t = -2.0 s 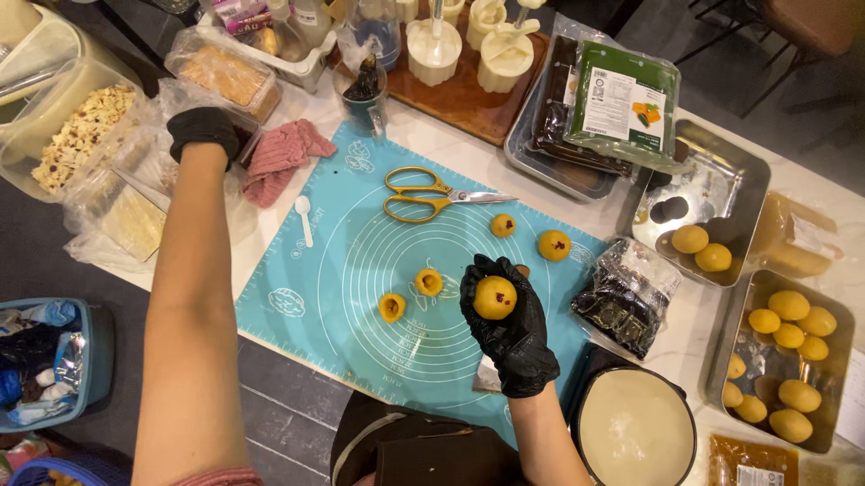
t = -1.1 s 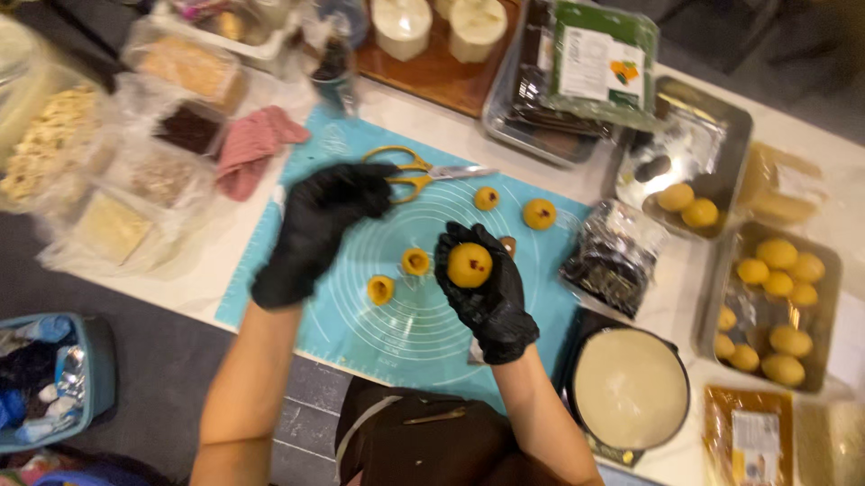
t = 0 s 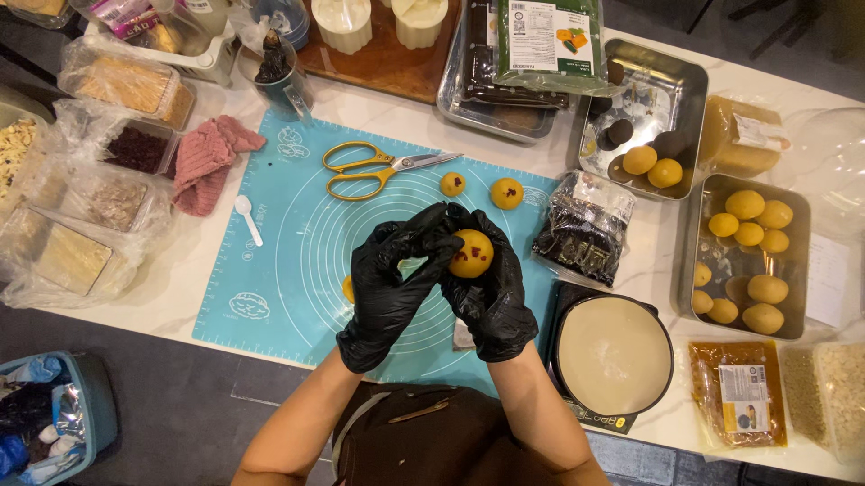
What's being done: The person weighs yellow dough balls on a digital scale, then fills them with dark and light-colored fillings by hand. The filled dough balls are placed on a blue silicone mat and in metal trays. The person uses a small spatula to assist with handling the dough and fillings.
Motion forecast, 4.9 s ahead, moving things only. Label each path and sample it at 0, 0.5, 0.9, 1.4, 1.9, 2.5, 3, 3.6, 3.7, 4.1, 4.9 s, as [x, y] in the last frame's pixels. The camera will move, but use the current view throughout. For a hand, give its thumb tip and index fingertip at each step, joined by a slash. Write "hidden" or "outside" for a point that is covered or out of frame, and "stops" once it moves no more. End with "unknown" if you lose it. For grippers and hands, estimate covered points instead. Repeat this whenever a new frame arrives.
large yellow dough ball with red bits: [470, 252] [466, 255] [467, 257] [468, 263] [467, 260] [493, 289] [488, 299] [502, 304] [490, 299] [497, 301] [469, 288]
left hand: [454, 257]/[444, 211] [464, 256]/[444, 196] [467, 263]/[449, 195] [470, 251]/[447, 181] [498, 268]/[486, 194] [514, 298]/[529, 232] [533, 328]/[549, 247] [522, 293]/[554, 242] [516, 284]/[545, 233] [526, 291]/[549, 228] [534, 316]/[563, 292]
right hand: [482, 219]/[464, 211] [483, 220]/[456, 210] [485, 223]/[459, 210] [489, 228]/[459, 214] [502, 244]/[478, 221] [553, 242]/[497, 200] [520, 253]/[482, 217] [541, 254]/[502, 210] [537, 249]/[499, 211] [533, 264]/[514, 223] [584, 270]/[536, 209]

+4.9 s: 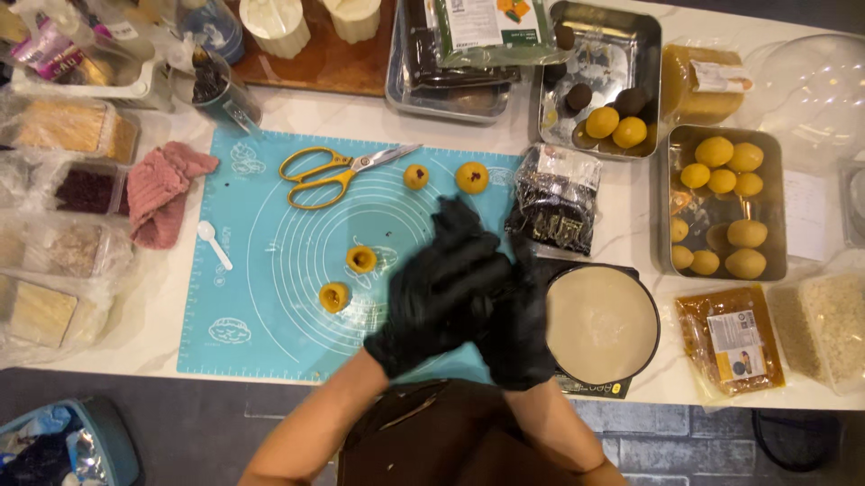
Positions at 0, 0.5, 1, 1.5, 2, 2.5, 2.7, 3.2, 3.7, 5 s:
large yellow dough ball with red bits: [448, 273] [434, 268] [443, 164] [449, 157] stops
hollow yellow dough cup: [333, 296] [333, 296] [333, 296] [333, 296] [333, 296] [317, 294] [315, 298] [580, 332] [643, 348] [643, 348]
left hand: [494, 301]/[516, 273] [426, 234]/[458, 245] [460, 180]/[452, 115] [459, 170]/[468, 98] [329, 248]/[318, 224] [342, 304]/[294, 266] [334, 304]/[298, 264] [582, 347]/[608, 299] [656, 380]/[682, 312] [534, 229]/[531, 220]
right hand: [537, 245]/[480, 191] [503, 218]/[461, 187] [461, 192]/[476, 147] [470, 183]/[504, 130] [491, 297]/[513, 254] [462, 346]/[467, 301] [475, 370]/[479, 323] [610, 377]/[631, 349] [708, 426]/[741, 410] [727, 389]/[756, 367]

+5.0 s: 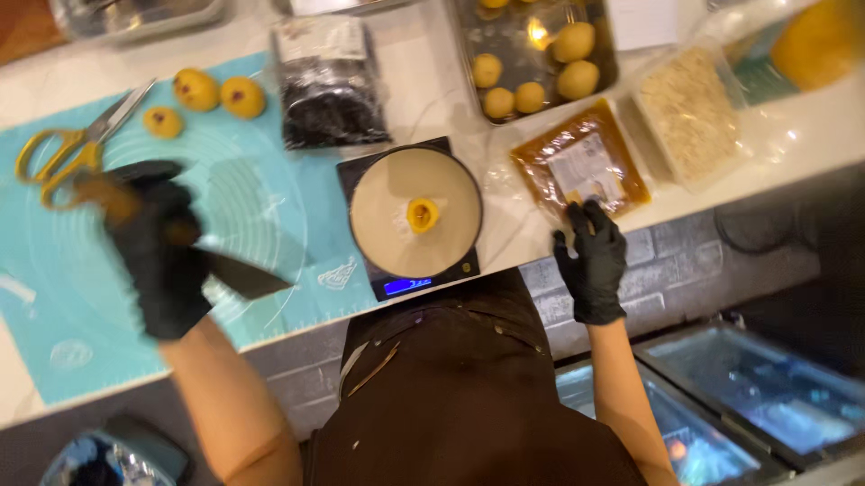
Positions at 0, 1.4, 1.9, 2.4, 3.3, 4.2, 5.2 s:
wooden-handled metal spatula: [189, 250] [603, 229] [607, 244] [593, 256] [613, 224] [590, 233] [195, 332]
small piece of amber filling paste: hidden hidden hidden hidden hidden [559, 246] [555, 228]
left hand: [170, 188]/[167, 178] [668, 251]/[649, 251] [682, 273]/[655, 273] [672, 284]/[643, 281] [666, 225]/[653, 234] [647, 209]/[631, 235] [78, 401]/[123, 346]
right hand: [556, 235]/[570, 203] [587, 220]/[588, 207] [590, 216]/[581, 219] [574, 229]/[571, 221] [613, 257]/[622, 250] [561, 249]/[556, 241] [560, 242]/[552, 228]

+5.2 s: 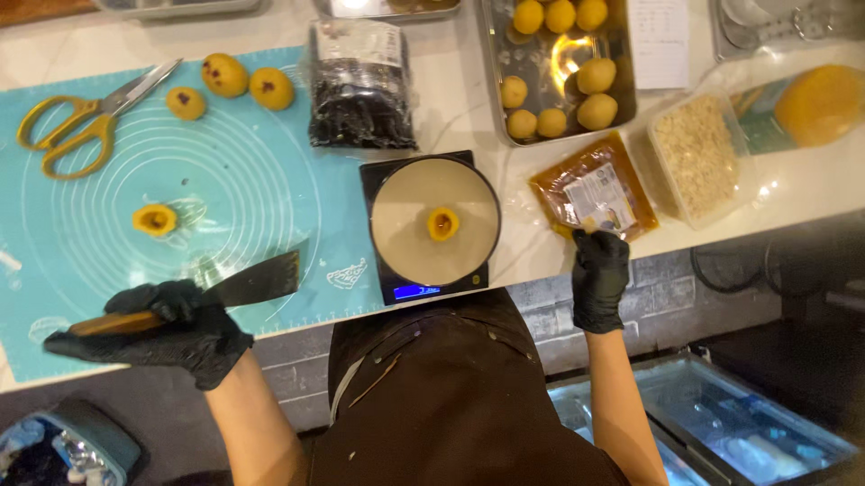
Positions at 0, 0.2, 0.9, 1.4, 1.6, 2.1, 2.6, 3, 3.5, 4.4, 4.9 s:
wooden-handled metal spatula: [196, 300] [216, 289] [293, 220] stops
small piece of amber filling paste: [581, 234] [575, 239] [574, 249] [468, 245] [453, 240] [460, 233] [453, 220] [456, 222] [451, 228] [451, 228] hidden
left hand: [70, 360]/[125, 306] [89, 325]/[165, 293] [265, 184]/[209, 171] [451, 258]/[450, 234] [451, 252]/[450, 225] [454, 241]/[459, 223] [447, 227]/[446, 211] [450, 226]/[447, 215] [436, 224]/[445, 203] [374, 241]/[375, 221] [444, 239]/[445, 208]
right hand: [584, 248]/[579, 233] [602, 259]/[597, 239] [581, 258]/[583, 237] [473, 254]/[475, 232] [469, 254]/[468, 230] [473, 254]/[473, 233] [512, 223]/[512, 199] [503, 230]/[503, 208] [509, 234]/[509, 212] [501, 248]/[513, 219] [450, 244]/[457, 184]

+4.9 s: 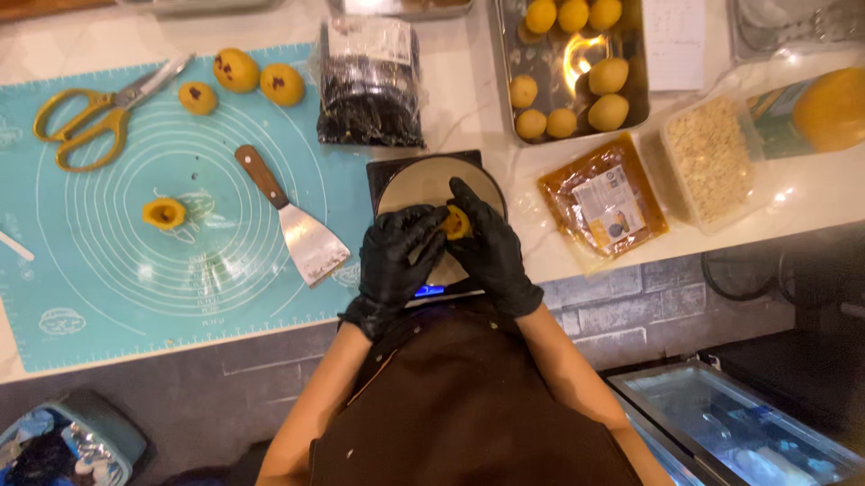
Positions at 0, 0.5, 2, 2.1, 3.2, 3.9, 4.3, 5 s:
hollow yellow dough cup: [456, 223] [505, 245] [512, 243] [512, 243] [505, 259] [503, 254] [513, 259] [516, 261]
left hand: [442, 239]/[445, 207] [490, 280]/[503, 222] [503, 280]/[505, 251] [504, 282]/[509, 249] [494, 246]/[514, 187] [529, 273]/[521, 189] [537, 263]/[542, 202] [540, 269]/[536, 206]
right hand: [447, 244]/[457, 185] [483, 270]/[473, 189] [539, 210]/[493, 201] [539, 206]/[491, 200] [533, 207]/[477, 191] [525, 240]/[513, 196] [496, 260]/[537, 195] [527, 255]/[522, 200]

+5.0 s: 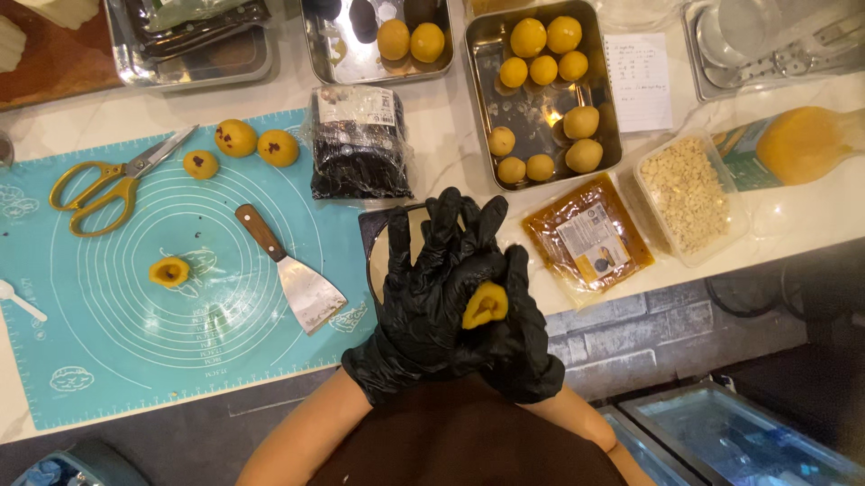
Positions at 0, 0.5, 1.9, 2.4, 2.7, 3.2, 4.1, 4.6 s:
hollow yellow dough cup: [484, 305] [491, 315] [492, 317] [493, 320] [500, 320] [484, 312] [489, 300] [494, 303]
left hand: [507, 312]/[497, 254] [520, 336]/[515, 266] [526, 334]/[532, 231] [496, 326]/[527, 264] [488, 333]/[524, 278] [474, 320]/[503, 282] [483, 335]/[491, 297] [499, 336]/[484, 292]
right hand: [495, 298]/[493, 243] [485, 331]/[525, 246] [453, 320]/[486, 233] [492, 293]/[477, 247] [523, 259]/[464, 229] [511, 255]/[452, 235] [506, 246]/[449, 219] [517, 240]/[454, 208]

